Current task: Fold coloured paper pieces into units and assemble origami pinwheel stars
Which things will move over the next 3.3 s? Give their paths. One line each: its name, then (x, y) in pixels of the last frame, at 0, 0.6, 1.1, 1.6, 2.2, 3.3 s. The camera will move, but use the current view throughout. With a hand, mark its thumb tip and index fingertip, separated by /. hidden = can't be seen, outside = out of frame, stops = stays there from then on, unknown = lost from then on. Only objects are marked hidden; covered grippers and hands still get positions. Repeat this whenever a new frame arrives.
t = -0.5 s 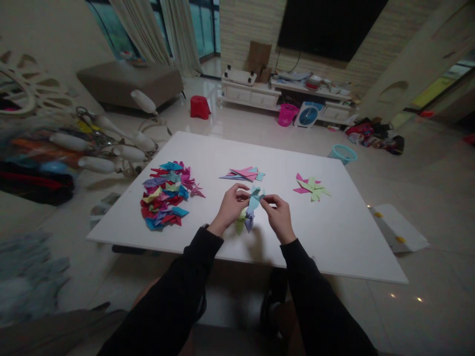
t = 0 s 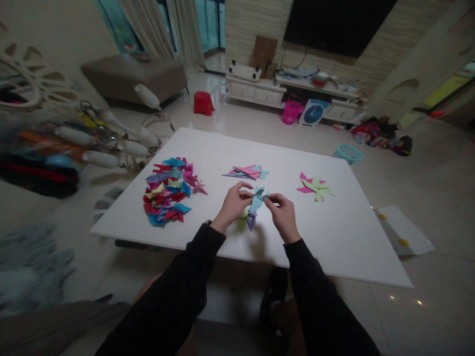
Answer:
light blue folded paper unit: (258, 200) (267, 207) (264, 222) (257, 220) stops
left hand: (261, 201)/(253, 190) (243, 208)/(246, 203) (243, 225)/(245, 225) (246, 223)/(245, 223) (234, 212)/(233, 210) (202, 203)/(191, 199)
right hand: (264, 197)/(264, 199) (271, 206)/(271, 208) (270, 221)/(268, 220) (266, 220)/(263, 219) (264, 222)/(264, 210) (266, 217)/(266, 208)

